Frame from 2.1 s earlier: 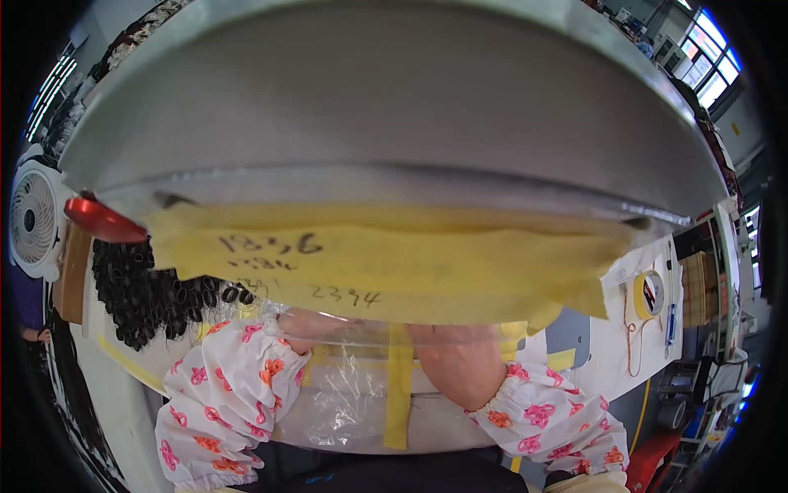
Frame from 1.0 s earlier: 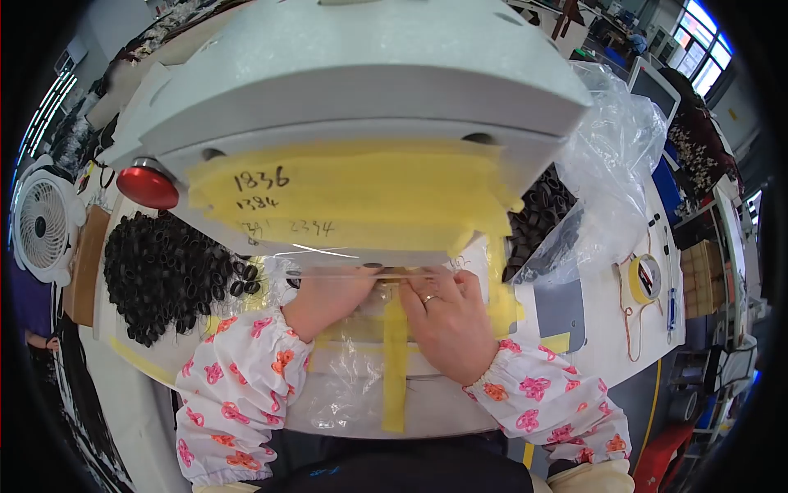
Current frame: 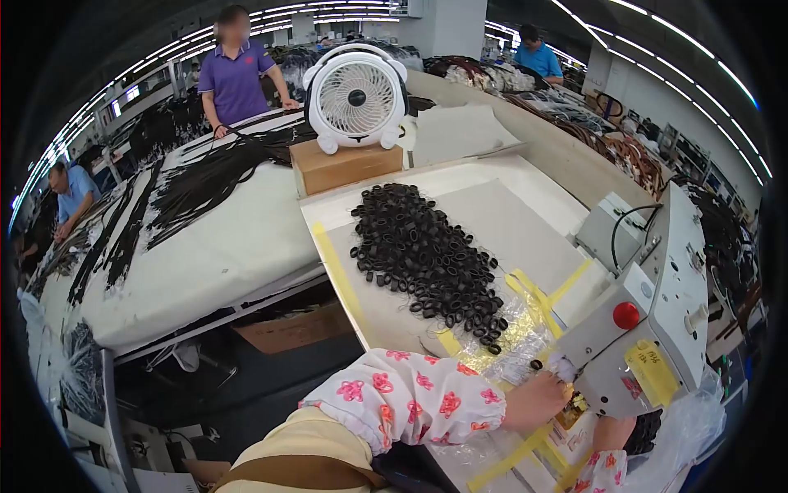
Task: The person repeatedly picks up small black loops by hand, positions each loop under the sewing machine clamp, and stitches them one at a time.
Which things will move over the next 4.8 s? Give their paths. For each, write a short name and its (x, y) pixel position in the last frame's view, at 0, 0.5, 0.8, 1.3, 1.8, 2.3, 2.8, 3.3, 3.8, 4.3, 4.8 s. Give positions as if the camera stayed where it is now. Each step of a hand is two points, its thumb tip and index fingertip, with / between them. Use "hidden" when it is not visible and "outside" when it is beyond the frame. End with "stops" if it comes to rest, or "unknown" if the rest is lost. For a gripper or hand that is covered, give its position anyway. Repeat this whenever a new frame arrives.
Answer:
left hand: (544, 411)/(553, 397) (553, 407)/(560, 397) (554, 415)/(564, 402) (558, 422)/(556, 409) (551, 436)/(546, 423) (548, 429)/(545, 418) (553, 420)/(558, 411) (561, 410)/(568, 402) (560, 408)/(566, 398) (549, 405)/(562, 398) (556, 398)/(563, 392)
right hand: (602, 407)/(605, 394) (594, 427)/(598, 421) (573, 432)/(577, 418) (565, 430)/(577, 418) (548, 436)/(563, 412) (551, 435)/(562, 417) (561, 424)/(568, 420) (567, 422)/(576, 410) (564, 426)/(573, 413) (552, 437)/(565, 420) (553, 437)/(566, 420)

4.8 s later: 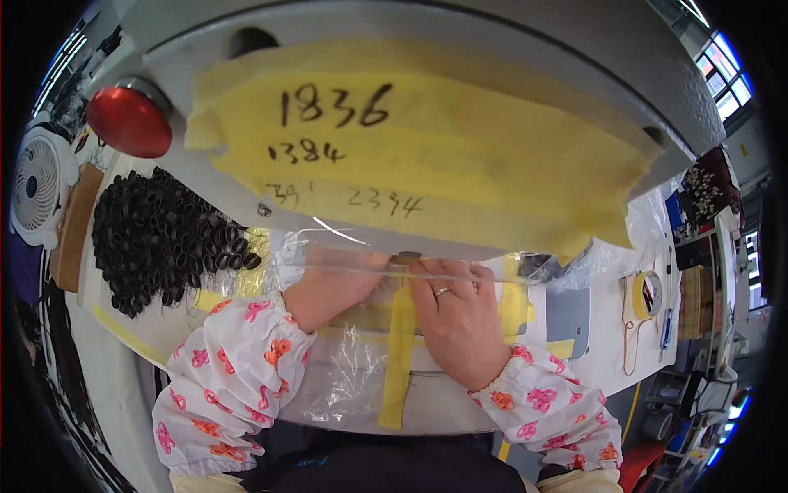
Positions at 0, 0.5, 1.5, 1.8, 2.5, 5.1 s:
small black loop: hidden hidden (410, 247) (407, 277) (402, 345) hidden
left hand: (385, 245)/(391, 229) (387, 241)/(394, 224) (390, 269)/(380, 252) (429, 335)/(425, 324) (402, 289)/(406, 278) unknown
right hand: (426, 302)/(422, 270) (428, 303)/(418, 272) (435, 292)/(436, 271) (422, 288)/(435, 276) (392, 349)/(393, 331) (427, 305)/(421, 272)

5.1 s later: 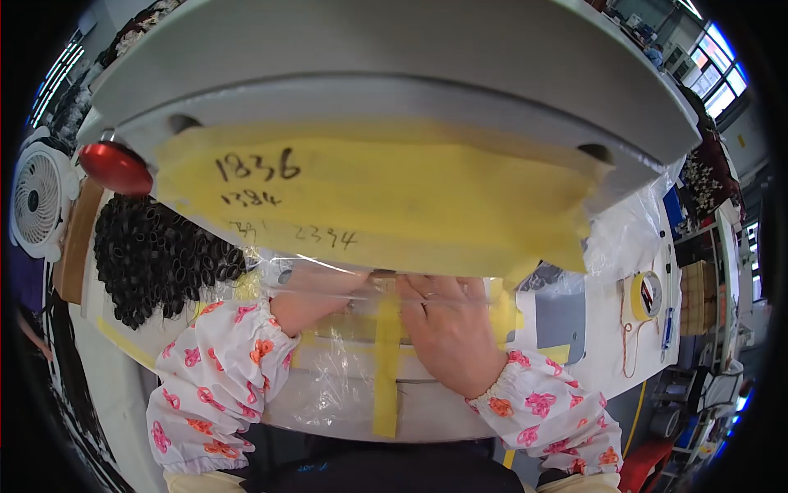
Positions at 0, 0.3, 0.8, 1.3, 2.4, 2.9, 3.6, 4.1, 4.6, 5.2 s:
small black loop: (286, 277) (286, 277) (335, 281) (258, 266) stops
right hand: (417, 315)/(410, 283) (422, 314)/(415, 283) (466, 266)/(469, 255) (523, 213)/(521, 198) (401, 311)/(388, 283) (400, 313)/(386, 286) (420, 280)/(414, 260) (421, 313)/(410, 276) stops

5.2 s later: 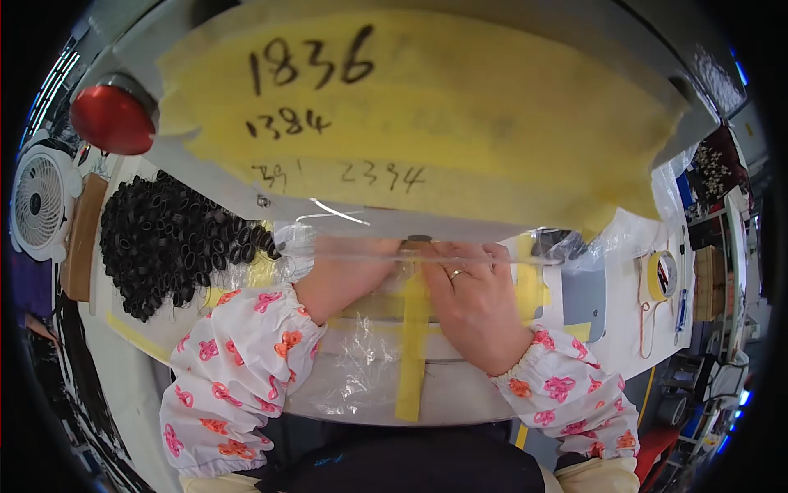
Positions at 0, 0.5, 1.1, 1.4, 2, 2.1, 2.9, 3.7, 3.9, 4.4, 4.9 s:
small black loop: hidden hidden (428, 287) (437, 301) (390, 399) (433, 284) hidden hidden hidden hidden hidden
left hand: (392, 237)/(398, 220) (403, 230)/(397, 224) (423, 311)/(428, 291) (429, 319)/(441, 298) (425, 285)/(425, 277) (417, 264)/(415, 249) (399, 248)/(403, 234) (390, 230)/(391, 220) (392, 232)/(395, 220) (382, 246)/(386, 232) (381, 250)/(386, 234)
right hand: (441, 287)/(432, 254) (441, 287)/(435, 259) (440, 264)/(443, 252) (438, 276)/(446, 265) (420, 345)/(404, 331) (441, 275)/(426, 253) (443, 286)/(435, 265) (440, 293)/(437, 267) stops

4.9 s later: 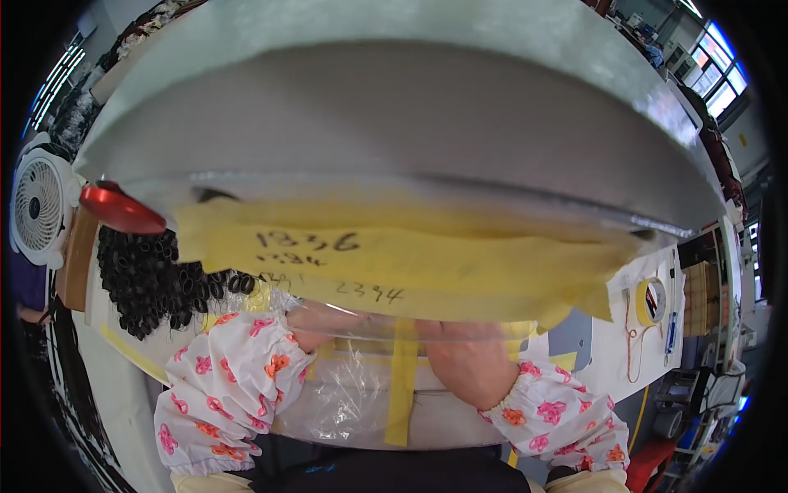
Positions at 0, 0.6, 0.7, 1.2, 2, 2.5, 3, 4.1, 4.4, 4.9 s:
clear plastic bag of black loops: (622, 197) (622, 197) (622, 197) (622, 197) (603, 190) (610, 201) (606, 212) (458, 466) stops
left hand: (372, 282)/(378, 267) (379, 290)/(386, 274) (387, 286)/(389, 273) (405, 280)/(391, 278) (484, 337)/(488, 314) (330, 295)/(324, 283) (369, 300)/(351, 269) (232, 244)/(217, 238) (270, 227)/(260, 229) (275, 227)/(265, 226)
right hand: (430, 330)/(424, 305) (428, 328)/(425, 306) (428, 327)/(425, 302) (427, 327)/(425, 305) (624, 206)/(659, 200) (646, 183)/(645, 149) (642, 203)/(644, 181) (518, 344)/(535, 334) outside outside

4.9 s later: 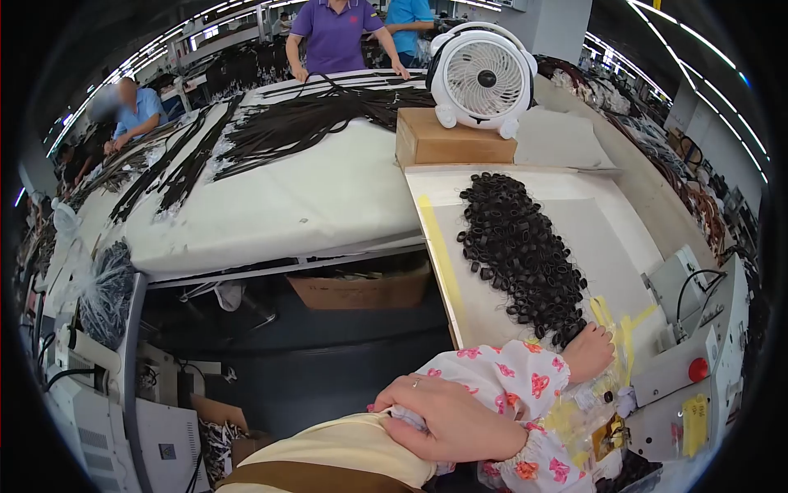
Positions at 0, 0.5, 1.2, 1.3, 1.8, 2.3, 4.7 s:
left hand: (603, 361)/(598, 352) (604, 384)/(600, 377) (610, 363)/(605, 356) (609, 363)/(604, 356) (609, 361)/(602, 358) (610, 366)/(605, 363) (608, 370)/(604, 363)
right hand: (385, 419)/(388, 403) (424, 386)/(426, 378) (366, 406)/(399, 406) (368, 414)/(391, 407) (375, 419)/(391, 397) (388, 434)/(390, 405) (394, 407)/(404, 402)

